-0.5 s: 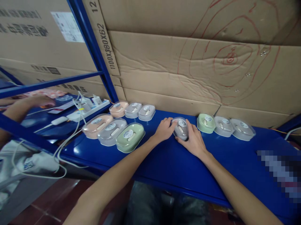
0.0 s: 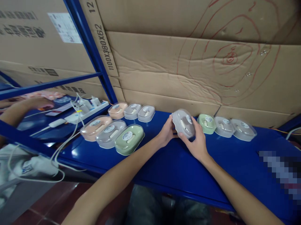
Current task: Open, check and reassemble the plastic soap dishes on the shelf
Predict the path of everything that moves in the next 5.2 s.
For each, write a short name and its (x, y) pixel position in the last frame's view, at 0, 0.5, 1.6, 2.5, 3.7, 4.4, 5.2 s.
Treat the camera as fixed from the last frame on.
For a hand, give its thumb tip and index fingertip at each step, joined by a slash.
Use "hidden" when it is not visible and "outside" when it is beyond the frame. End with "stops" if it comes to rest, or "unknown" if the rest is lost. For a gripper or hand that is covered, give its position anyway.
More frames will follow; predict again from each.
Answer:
clear soap dish lid with sticker: (185, 123) (184, 126) (188, 127) (185, 124) (192, 123) (187, 125) (191, 123)
left hand: (172, 114)/(183, 120) (176, 115)/(188, 120) (175, 114)/(182, 121) (179, 116)/(183, 122) (174, 113)/(181, 120) (182, 119)/(184, 124) (180, 115)/(182, 122)
right hand: (181, 133)/(191, 116) (179, 133)/(189, 121) (192, 128)/(187, 117) (187, 128)/(186, 118) (198, 122)/(190, 117) (186, 129)/(188, 117) (190, 125)/(190, 116)

